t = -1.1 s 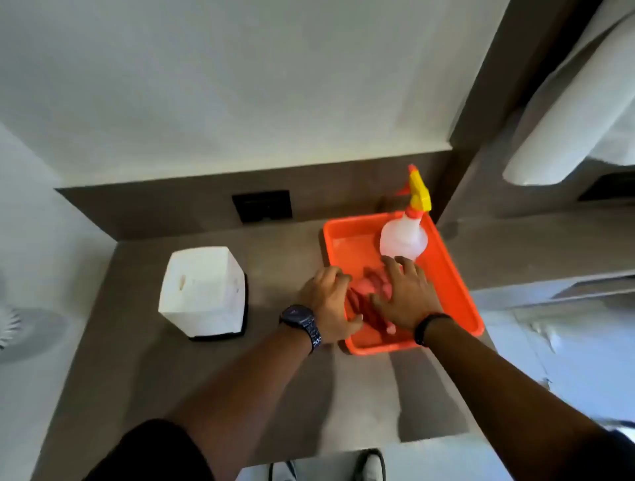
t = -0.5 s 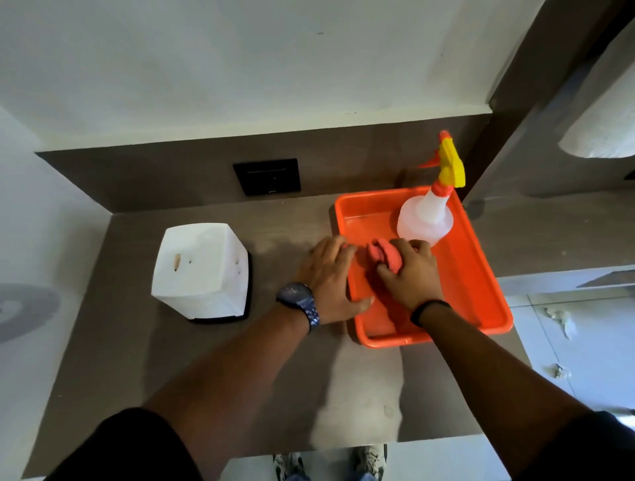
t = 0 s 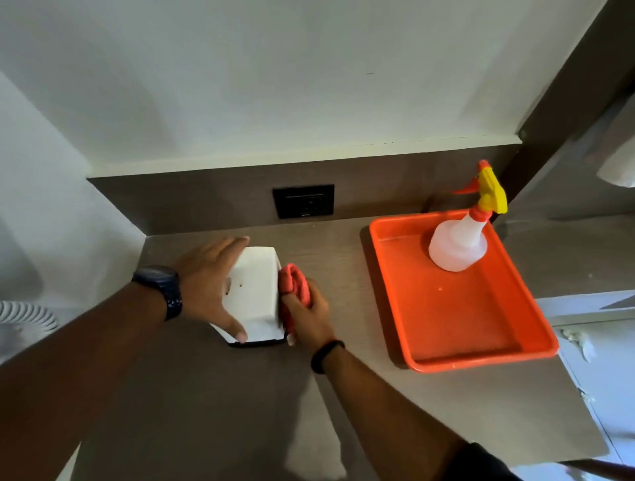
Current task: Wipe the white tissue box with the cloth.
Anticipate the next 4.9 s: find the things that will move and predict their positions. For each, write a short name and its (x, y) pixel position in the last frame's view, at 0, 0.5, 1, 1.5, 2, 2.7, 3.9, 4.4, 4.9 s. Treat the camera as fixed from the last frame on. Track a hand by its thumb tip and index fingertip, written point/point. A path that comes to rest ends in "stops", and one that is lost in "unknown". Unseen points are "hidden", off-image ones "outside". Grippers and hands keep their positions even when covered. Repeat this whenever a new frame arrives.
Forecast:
pink-red cloth: (294, 286) (285, 276) (289, 268) (286, 259) (283, 260) (289, 277) (293, 293) (244, 273) (254, 279)
left hand: (247, 338)/(246, 237) (250, 333)/(253, 245) (263, 330)/(256, 250) (262, 332)/(257, 252) (262, 332)/(256, 251) (263, 332)/(256, 249) (263, 331)/(256, 246) (230, 341)/(193, 233) (244, 333)/(222, 233)
right hand: (281, 291)/(283, 280) (281, 264)/(281, 262) (282, 257)/(281, 255) (278, 248)/(278, 247) (275, 248)/(274, 247) (278, 265)/(275, 268) (282, 282)/(276, 286) (211, 293)/(221, 262) (235, 298)/(245, 270)

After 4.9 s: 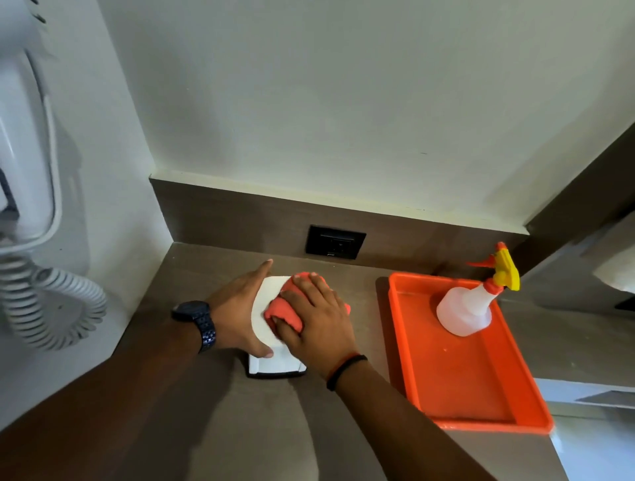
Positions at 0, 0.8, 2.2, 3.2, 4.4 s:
pink-red cloth: (293, 303) (287, 298) (311, 330) (304, 329) (318, 323)
left hand: (274, 355)/(270, 255) (283, 352)/(257, 263) (288, 368)/(301, 284) (286, 368)/(301, 285) (294, 369)/(299, 284)
right hand: (275, 318)/(283, 293) (275, 313)/(276, 297) (306, 327)/(320, 306) (309, 323)/(303, 317) (324, 310)/(311, 313)

